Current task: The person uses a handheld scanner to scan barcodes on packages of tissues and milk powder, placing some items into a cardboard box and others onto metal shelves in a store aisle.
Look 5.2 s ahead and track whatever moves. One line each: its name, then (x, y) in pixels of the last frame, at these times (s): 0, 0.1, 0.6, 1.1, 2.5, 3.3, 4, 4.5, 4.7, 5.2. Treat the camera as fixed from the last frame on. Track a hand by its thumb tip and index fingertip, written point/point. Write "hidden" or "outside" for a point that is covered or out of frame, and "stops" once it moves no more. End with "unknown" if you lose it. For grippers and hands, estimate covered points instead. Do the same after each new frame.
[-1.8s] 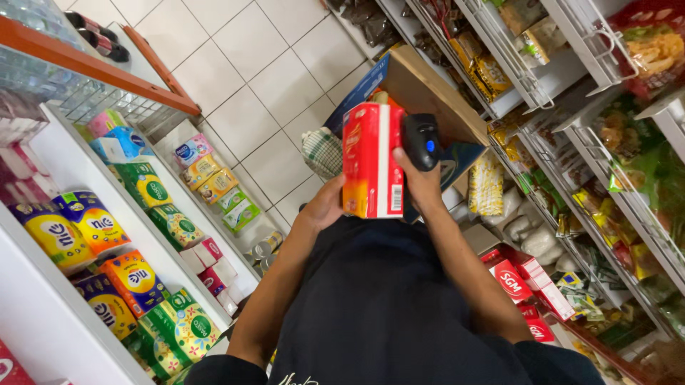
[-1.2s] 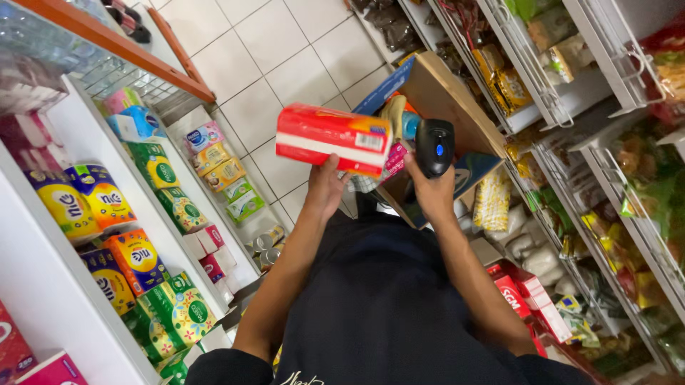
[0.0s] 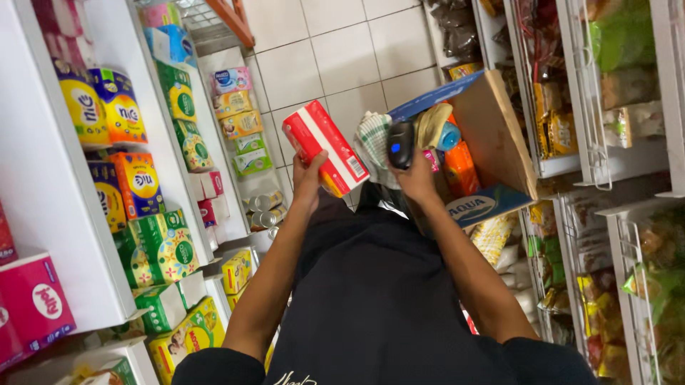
black handheld barcode scanner: (400, 145) (414, 140) (417, 112) (448, 123) (443, 124) (388, 160) (403, 144) (302, 128) (255, 128) (146, 47)
red and orange tissue pack: (325, 149) (326, 147) (364, 155) (373, 152) (352, 155) (332, 141) (309, 140) (254, 190) (219, 193) (61, 98)
green and white checkered cloth: (375, 148) (384, 150) (388, 112) (419, 115) (408, 123) (382, 139) (402, 163) stops
left hand: (321, 153)/(310, 145) (322, 151)/(311, 143) (374, 154)/(349, 125) (348, 148)/(359, 135) (319, 151)/(348, 147) (305, 152)/(332, 142) (306, 158)/(300, 144) (239, 194)/(230, 153) (172, 193)/(187, 161) (84, 166)/outside
right hand: (387, 165)/(400, 148) (395, 162)/(403, 148) (386, 136)/(395, 132) (412, 142)/(424, 126) (408, 139)/(424, 128) (399, 184)/(390, 149) (381, 158)/(382, 149) (279, 160)/(284, 134) (235, 158)/(239, 128) (124, 76)/(124, 46)

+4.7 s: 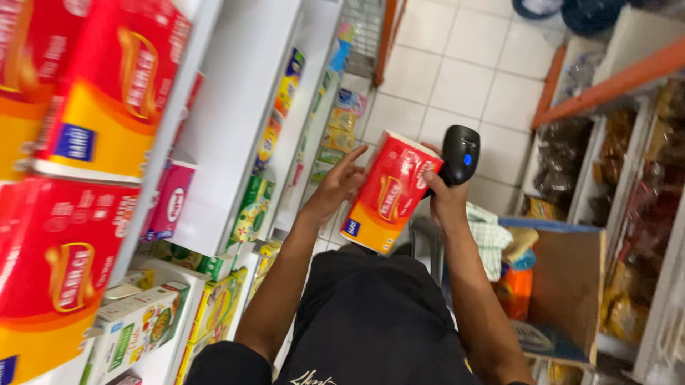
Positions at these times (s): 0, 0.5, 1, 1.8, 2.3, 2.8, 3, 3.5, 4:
black handheld barcode scanner: (459, 155) (431, 57) outside outside outside outside outside (541, 143) (618, 285)
red and orange tissue pack: (392, 192) (342, 64) outside outside outside outside outside hidden hidden
green and white checkered cloth: (487, 240) (487, 240) (487, 240) (487, 240) (487, 240) (487, 240) (487, 240) (487, 240) (550, 196)
left hand: (359, 175)/(362, 150) (330, 124)/(264, 70) outside outside outside outside outside (492, 126)/(494, 124) (564, 215)/(589, 202)
right hand: (428, 172)/(438, 147) (400, 70)/(405, 46) outside outside outside outside outside (514, 139)/(515, 137) (603, 270)/(602, 271)

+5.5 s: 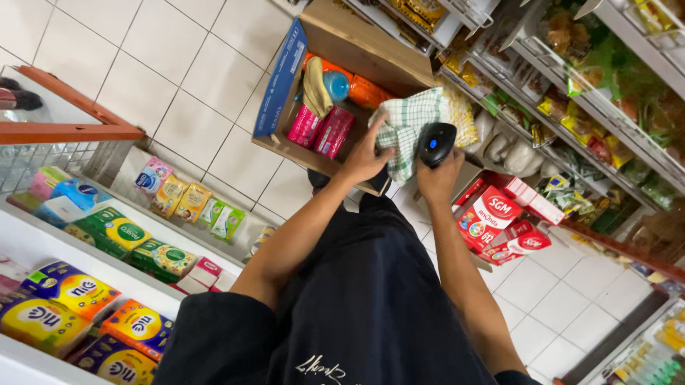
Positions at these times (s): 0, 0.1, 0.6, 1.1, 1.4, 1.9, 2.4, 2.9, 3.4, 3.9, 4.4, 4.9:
black handheld barcode scanner: (436, 143) (440, 143) (417, 129) (407, 133) (418, 129) (410, 137) (411, 143) (422, 156) (441, 157) (448, 168) (434, 172) (416, 172)
green and white checkered cloth: (412, 126) (412, 126) (458, 146) stops
pink Jolly tissue pack: (334, 133) (334, 133) (334, 133) (334, 133) (334, 133) (371, 119) (372, 121) (375, 114) (379, 171) (386, 218) (380, 255) (367, 270)
left hand: (393, 151)/(384, 114) (403, 154)/(400, 124) (372, 119)/(368, 97) (369, 111)/(377, 97) (369, 108)/(362, 99) (370, 143)/(376, 123) (368, 146)/(373, 124) (346, 128)/(344, 91) (350, 173)/(339, 127) (353, 195)/(329, 155) (371, 212)/(366, 190) (358, 217)/(361, 193)
right hand: (420, 154)/(435, 143) (424, 152)/(444, 136) (396, 141)/(398, 142) (390, 144)/(394, 149) (398, 139)/(399, 142) (392, 148)/(394, 149) (394, 151)/(396, 150) (402, 164)/(408, 155) (422, 173)/(423, 156) (418, 187)/(425, 165) (410, 198)/(415, 165) (402, 201)/(399, 172)

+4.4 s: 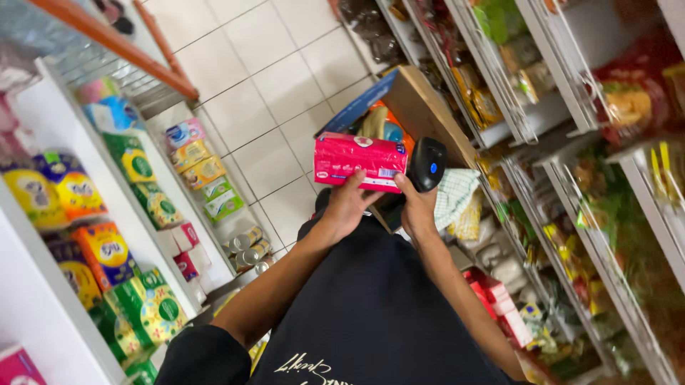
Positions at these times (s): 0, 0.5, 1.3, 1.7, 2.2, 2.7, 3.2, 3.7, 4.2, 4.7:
black handheld barcode scanner: (426, 165) (412, 158) (387, 186) (386, 185) (364, 162) (234, 248) (151, 290) (55, 305) (25, 302) (15, 327)
pink Jolly tissue pack: (360, 163) (350, 162) (320, 142) (317, 146) (290, 179) (216, 250) (149, 308) (73, 335) (29, 332) (13, 340)
left hand: (359, 172)/(363, 159) (347, 171)/(358, 159) (327, 150)/(330, 142) (326, 158)/(322, 147) (261, 214)/(281, 182) (181, 299)/(192, 277) (162, 371)/(130, 368) outside outside outside
right hand: (397, 175)/(413, 155) (389, 176)/(398, 154) (372, 211)/(378, 210) (370, 210)/(374, 206) (347, 185)/(348, 178) (233, 279)/(227, 252) (155, 318)/(141, 295) (60, 335)/(56, 318) (27, 335)/(28, 318) (22, 356)/(15, 338)

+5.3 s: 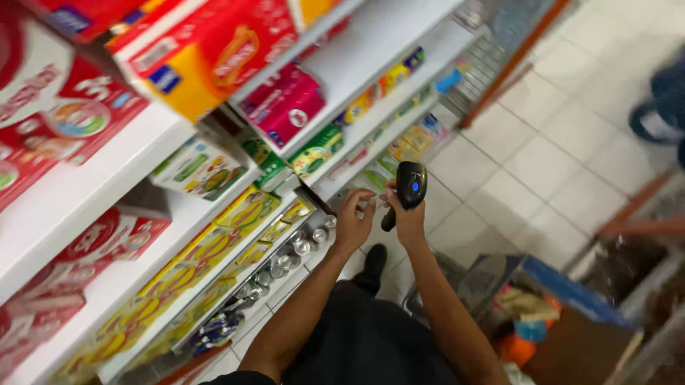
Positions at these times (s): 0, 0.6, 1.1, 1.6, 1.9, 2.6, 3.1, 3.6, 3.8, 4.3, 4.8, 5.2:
black handheld barcode scanner: (410, 185) (635, 373) (644, 329) (577, 290) (567, 295) (568, 267) (579, 276) (581, 276) (578, 284) (559, 282) (583, 285) (589, 308)
pink Jolly tissue pack: (520, 267) (520, 267) (520, 267) (520, 267) (520, 267) (520, 267) (520, 267) (528, 272) (526, 274) (525, 264) (526, 274) (521, 282)
yellowish-tan rag: (524, 305) (524, 305) (524, 305) (524, 305) (637, 270) (618, 277) (603, 282) (603, 282) (603, 282) hidden hidden hidden
light blue plastic bottle: (530, 329) (530, 329) (530, 329) (530, 329) (530, 329) (660, 281) (667, 280) (663, 286) (668, 288) (648, 273) stops
left hand: (374, 200)/(373, 195) (556, 314)/(569, 292) (555, 279)/(571, 258) (557, 278)/(576, 258) (564, 275)/(583, 257) (568, 278)/(591, 262) (569, 277)/(594, 262) (572, 279)/(596, 263) (570, 279)/(592, 264) (567, 278)/(589, 264) (571, 281)/(595, 268) (563, 279)/(588, 265)
right hand: (387, 190)/(389, 183) (611, 358)/(613, 357) (619, 316)/(615, 316) (562, 286)/(570, 294) (559, 302)/(560, 302) (555, 271)/(572, 264) (566, 277)/(573, 275) (574, 276)/(581, 279) (560, 284)/(576, 289) (540, 280)/(563, 289) (559, 278)/(582, 284) (560, 295)/(568, 297)

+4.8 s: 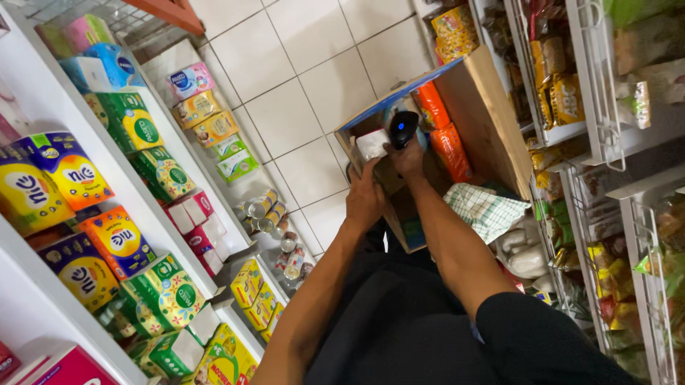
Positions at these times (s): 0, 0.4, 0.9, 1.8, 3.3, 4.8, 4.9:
black handheld barcode scanner: (402, 128) (424, 139) (398, 136) (430, 150) (465, 241) outside outside
pink Jolly tissue pack: (372, 145) (378, 154) (373, 153) (391, 158) (403, 247) (208, 325) (213, 319)
left hand: (376, 184)/(377, 155) (373, 183)/(373, 154) (373, 185)/(370, 153) (368, 184)/(364, 151) (409, 264)/(369, 232) (235, 350)/(217, 332) (238, 343)/(217, 328)
right hand: (384, 145)/(401, 128) (399, 153)/(406, 146) (381, 145)/(402, 137) (401, 158)/(412, 155) (432, 261)/(435, 239) outside outside

